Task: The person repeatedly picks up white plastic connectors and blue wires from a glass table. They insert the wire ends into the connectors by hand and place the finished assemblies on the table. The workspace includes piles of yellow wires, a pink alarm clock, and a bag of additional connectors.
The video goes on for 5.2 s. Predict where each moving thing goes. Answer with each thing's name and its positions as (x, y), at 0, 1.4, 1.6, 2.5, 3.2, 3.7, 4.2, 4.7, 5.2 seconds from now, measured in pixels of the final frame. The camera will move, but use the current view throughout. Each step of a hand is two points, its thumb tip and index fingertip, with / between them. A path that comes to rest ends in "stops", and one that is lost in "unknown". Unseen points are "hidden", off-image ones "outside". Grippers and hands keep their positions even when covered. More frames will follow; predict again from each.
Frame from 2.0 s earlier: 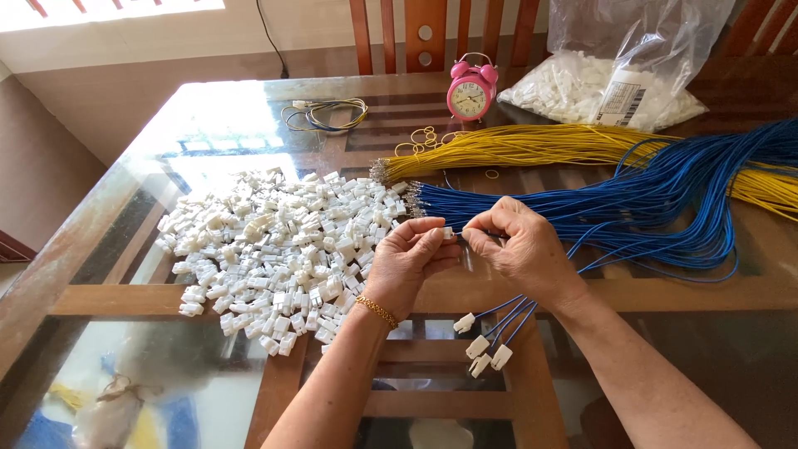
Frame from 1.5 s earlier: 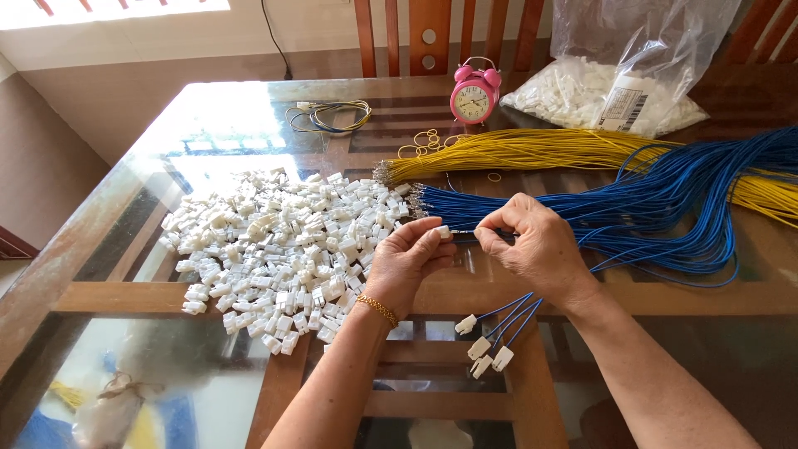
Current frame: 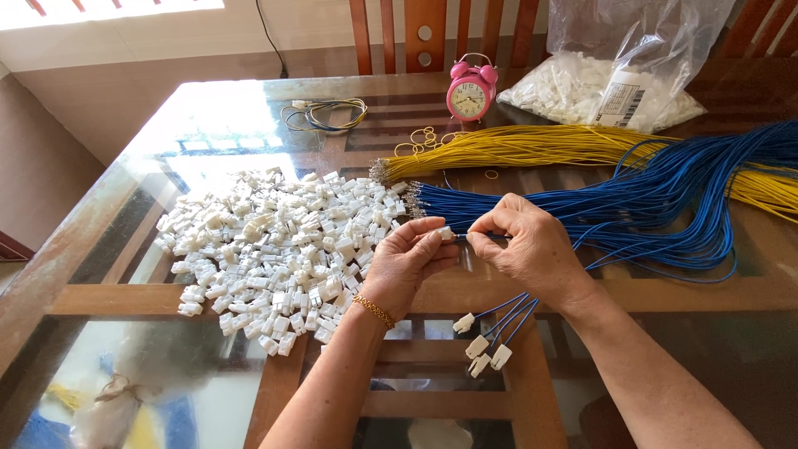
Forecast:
white plastic connector: (445, 233) (450, 236) (450, 237) (479, 317) (461, 318) stops
blue wire: (499, 237) (496, 241) (495, 242) (538, 287) (498, 303) stops
blue wire: hidden hidden hidden hidden hidden (493, 225) (508, 216) (504, 231) (503, 230)
left hand: (438, 235)/(444, 220) (445, 240)/(453, 226) (446, 240)/(452, 227) (485, 315)/(483, 319) (386, 242)/(393, 232) (400, 303)/(388, 279) (420, 219)/(419, 205) (419, 223)/(422, 212) (419, 222)/(421, 219)
right hand: (472, 237)/(468, 236) (468, 238)/(467, 242) (464, 243)/(465, 245) (581, 164)/(583, 160) (469, 241)/(471, 238) (476, 223)/(474, 223) (484, 211)/(477, 211) (474, 228)/(467, 229) (473, 229)/(467, 228)

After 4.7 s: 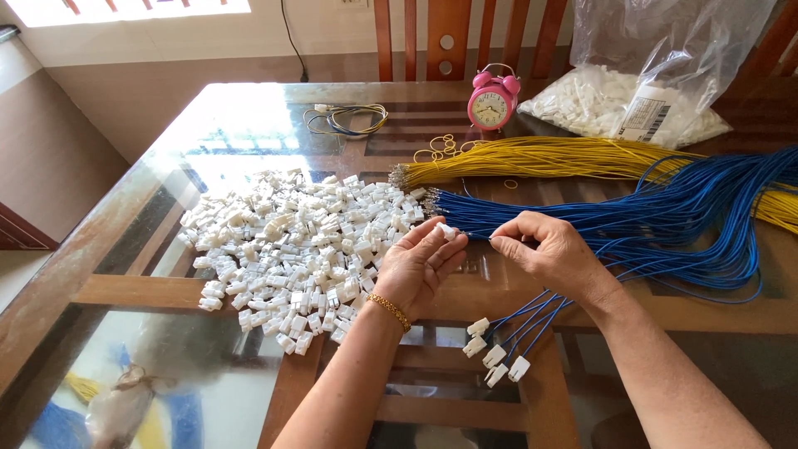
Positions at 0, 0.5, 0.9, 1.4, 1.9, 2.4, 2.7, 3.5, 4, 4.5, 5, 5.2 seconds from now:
white plastic connector: (448, 231) (452, 233) (451, 243) (454, 245) (449, 241) (456, 241) (459, 240) (463, 243) stops
left hand: (439, 230)/(443, 219) (439, 229)/(441, 226) (446, 238)/(447, 230) (458, 242)/(463, 237) (444, 239)/(451, 226) (446, 239)/(454, 225) (451, 239)/(453, 225) (455, 243)/(460, 232) (455, 241)/(458, 230) (459, 241)/(459, 227) stops

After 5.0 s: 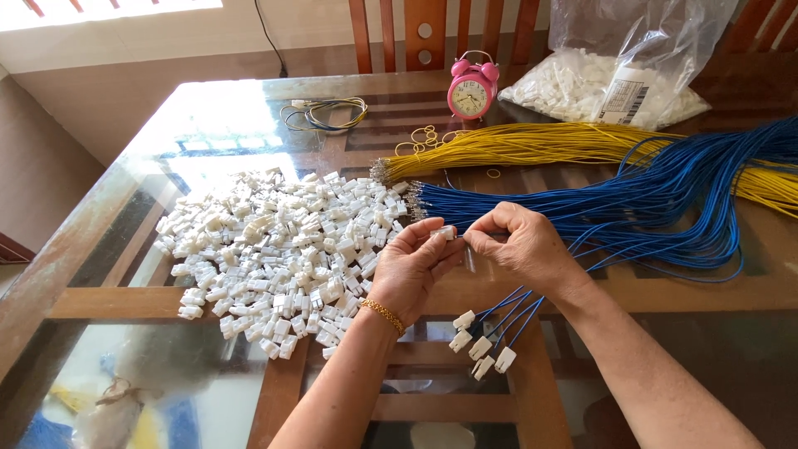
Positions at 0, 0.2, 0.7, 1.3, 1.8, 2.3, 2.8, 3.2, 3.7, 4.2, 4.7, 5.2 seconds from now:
white plastic connector: (448, 232) (447, 232) (450, 242) (445, 314) stops
blue wire: (499, 236) (499, 236) (497, 248) (487, 284) stops
blue wire: hidden hidden hidden hidden hidden (504, 224) (477, 236) (471, 242) (499, 238) (498, 236) stops
left hand: (443, 237)/(443, 220) (445, 236)/(444, 220) (452, 244)/(453, 228) (457, 287)/(471, 276) (421, 251)/(436, 237) (429, 229)/(418, 216) (440, 245)/(447, 236) (451, 254)/(459, 242) (426, 252)/(429, 227) (391, 283)/(398, 269) (410, 274)/(409, 264) (461, 236)/(460, 229)
right hand: (470, 236)/(466, 238) (471, 235)/(467, 237) (489, 216)/(478, 229) (506, 225)/(500, 218) (489, 226)/(487, 217) (489, 220)/(493, 217) (481, 232)/(474, 231) (469, 244)/(461, 244) (478, 238)/(470, 240) (478, 237)/(472, 236) (478, 231)/(476, 233) (480, 233)/(478, 228)

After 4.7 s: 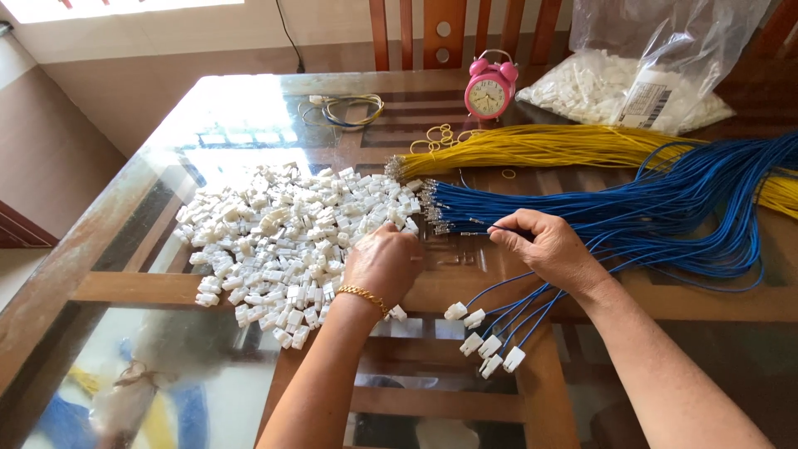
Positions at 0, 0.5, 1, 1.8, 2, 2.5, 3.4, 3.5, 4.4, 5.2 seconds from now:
white plastic connector: hidden hidden hidden (452, 220) (452, 221) (454, 222) (457, 225) (458, 227) (462, 228) (470, 227)
left hand: (423, 270)/(421, 260) (475, 234)/(474, 227) (456, 228)/(463, 223) (446, 218)/(445, 212) (446, 218)/(444, 212) (448, 218)/(444, 213) (454, 222)/(451, 215) (454, 222)/(451, 216) (459, 223)/(457, 217) (466, 226)/(462, 219)

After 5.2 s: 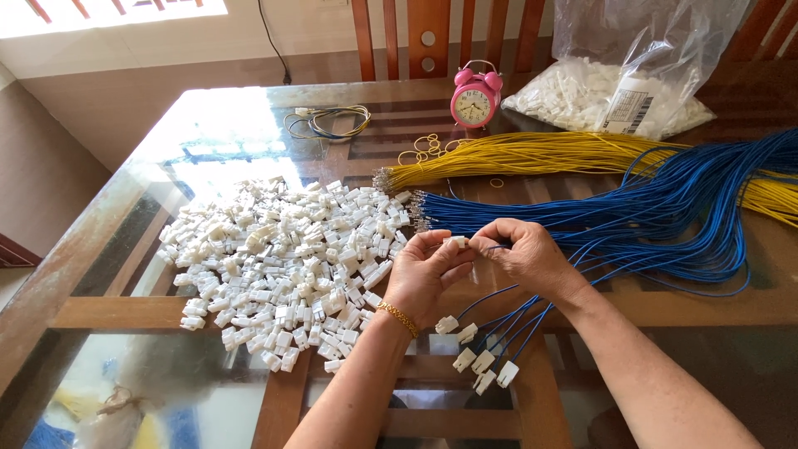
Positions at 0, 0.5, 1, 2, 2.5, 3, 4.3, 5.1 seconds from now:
white plastic connector: (458, 242) (472, 289) (488, 342) stops
blue wire: (497, 246) (529, 296) (513, 301) stops
blue wire: hidden hidden (506, 247) (514, 233) (513, 235) (524, 233) (517, 237) (513, 241)
left hand: (453, 241)/(450, 233) (511, 333)/(509, 325) (403, 257)/(410, 248) (448, 242)/(448, 230) (452, 244)/(450, 239) (443, 249)/(447, 229) stops
right hand: (473, 240)/(469, 246) (494, 230)/(502, 209) (477, 247)/(473, 253) (485, 235)/(482, 232) (484, 240)/(481, 238) (498, 236)/(496, 241) (492, 243)/(490, 245) (484, 245)/(485, 249)

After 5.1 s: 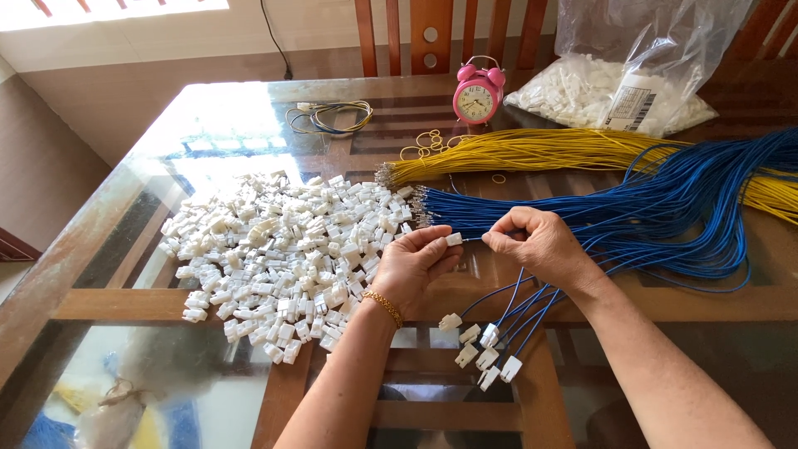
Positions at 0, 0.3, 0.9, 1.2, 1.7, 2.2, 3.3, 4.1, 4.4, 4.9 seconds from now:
white plastic connector: (453, 238) (455, 241) (454, 236) (457, 237) (455, 237) (454, 237) (455, 237) (455, 237) (459, 238) (471, 304)
blue wire: (515, 234) (513, 236) (514, 233) (512, 233) (509, 234) (510, 235) (508, 238) (505, 238) (508, 239) (503, 292)
left hand: (445, 241)/(450, 228) (448, 244)/(452, 230) (447, 239)/(452, 225) (454, 241)/(455, 225) (453, 242)/(452, 225) (451, 242)/(453, 225) (452, 242)/(454, 225) (453, 245)/(455, 226) (458, 244)/(460, 227) (469, 266)/(481, 256)
right hand: (486, 239)/(487, 243) (484, 241)/(485, 246) (484, 236)/(482, 241) (482, 236)/(480, 240) (480, 236)/(477, 240) (481, 241)/(480, 241) (480, 242)/(482, 246) (479, 239)/(475, 244) (479, 240)/(478, 246) (494, 235)/(488, 227)

